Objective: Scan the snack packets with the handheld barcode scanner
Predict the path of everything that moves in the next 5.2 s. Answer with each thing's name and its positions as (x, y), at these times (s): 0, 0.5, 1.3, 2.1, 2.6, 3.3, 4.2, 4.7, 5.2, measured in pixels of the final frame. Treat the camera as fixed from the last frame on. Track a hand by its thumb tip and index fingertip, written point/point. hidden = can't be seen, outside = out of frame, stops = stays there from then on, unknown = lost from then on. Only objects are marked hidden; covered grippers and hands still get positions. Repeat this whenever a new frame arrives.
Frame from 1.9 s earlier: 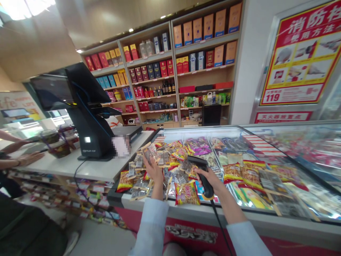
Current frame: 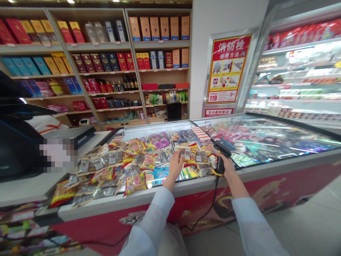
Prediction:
black handheld barcode scanner: (221, 155) (221, 156) (183, 152) (150, 158) (151, 158) (147, 159) (146, 160) (185, 149) (218, 157)
clear packet of dark snack: hidden hidden hidden (110, 161) (101, 162) (108, 156) (108, 157) (141, 158) (183, 172)
left hand: (181, 155)/(181, 149) (180, 155)/(181, 151) (116, 158)/(117, 154) (116, 162)/(109, 162) (112, 163)/(110, 162) (110, 164)/(107, 158) (109, 164)/(106, 158) (138, 163)/(138, 155) (179, 172)/(181, 167)
right hand: (215, 153)/(218, 157) (215, 153)/(217, 156) (176, 150)/(180, 153) (145, 157)/(147, 161) (145, 157)/(148, 162) (141, 159)/(145, 163) (140, 159)/(143, 164) (179, 148)/(182, 152) (213, 153)/(215, 157)

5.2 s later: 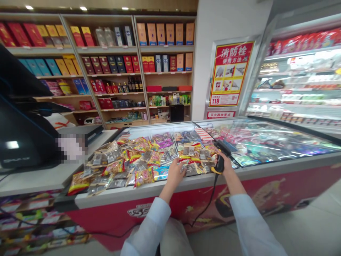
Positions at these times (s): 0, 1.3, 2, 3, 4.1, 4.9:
black handheld barcode scanner: (221, 155) hidden (149, 150) (147, 153) (148, 153) hidden
clear packet of dark snack: hidden hidden (105, 158) (116, 152) (118, 153) (164, 155)
left hand: (184, 168)/(186, 164) (142, 151)/(145, 148) (111, 158)/(104, 157) (117, 158)/(112, 154) (120, 158)/(118, 155) (164, 162)/(170, 156)

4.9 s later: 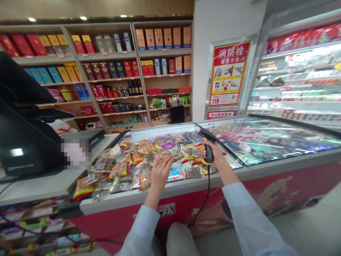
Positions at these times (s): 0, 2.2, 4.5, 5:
black handheld barcode scanner: hidden (182, 148) (159, 159) (208, 147)
left hand: (168, 164)/(174, 158) (126, 162)/(127, 154) unknown

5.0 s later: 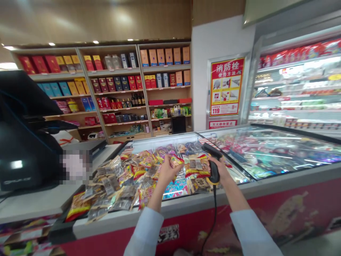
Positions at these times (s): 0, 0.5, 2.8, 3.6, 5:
black handheld barcode scanner: (213, 159) (234, 167) (155, 170) (155, 173) (154, 173)
yellow and red snack packet: (175, 163) (204, 175) hidden (200, 180) (200, 180)
clear packet of dark snack: hidden hidden (128, 181) (131, 184) (118, 178)
left hand: (182, 164)/(173, 160) (206, 184)/(203, 169) (133, 184)/(131, 174) (136, 183)/(131, 183) (126, 179)/(117, 176)
right hand: (207, 157)/(209, 162) (227, 163)/(229, 167) (150, 172)/(153, 173) (149, 174)/(151, 175) (149, 173)/(151, 176)

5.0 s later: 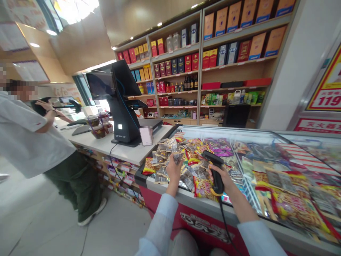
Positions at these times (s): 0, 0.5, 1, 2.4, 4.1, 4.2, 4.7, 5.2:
black handheld barcode scanner: (215, 167) (212, 168) (210, 170) outside (309, 180) (281, 171) (219, 155) (210, 159)
clear packet of dark snack: (175, 156) (173, 156) (173, 157) (264, 156) hidden hidden hidden hidden
left hand: (181, 160)/(174, 154) (177, 158)/(170, 154) (176, 158)/(169, 153) (294, 171)/(273, 152) (213, 152)/(215, 149) (202, 150)/(205, 147) (180, 150)/(180, 146) (178, 151)/(170, 148)
right hand: (209, 165)/(210, 169) (206, 166)/(208, 170) (203, 167)/(206, 175) outside (297, 173)/(297, 179) (270, 166)/(273, 172) (213, 153)/(215, 158) (204, 156)/(207, 162)

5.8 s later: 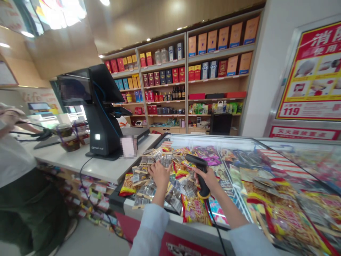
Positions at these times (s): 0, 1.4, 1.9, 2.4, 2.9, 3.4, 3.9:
black handheld barcode scanner: (200, 171) (196, 174) (199, 171) (305, 207) outside outside outside
clear packet of dark snack: (163, 163) (162, 154) (165, 153) (202, 154) (268, 180) (265, 183) (268, 180)
left hand: (169, 164)/(159, 160) (167, 162)/(163, 153) (168, 163)/(167, 154) (205, 171)/(204, 155) (267, 194)/(268, 180) (269, 198)/(268, 187) (265, 192)/(264, 184)
right hand: (192, 168)/(196, 176) (190, 172)/(194, 180) (193, 169)/(197, 176) (290, 197)/(289, 207) outside outside outside

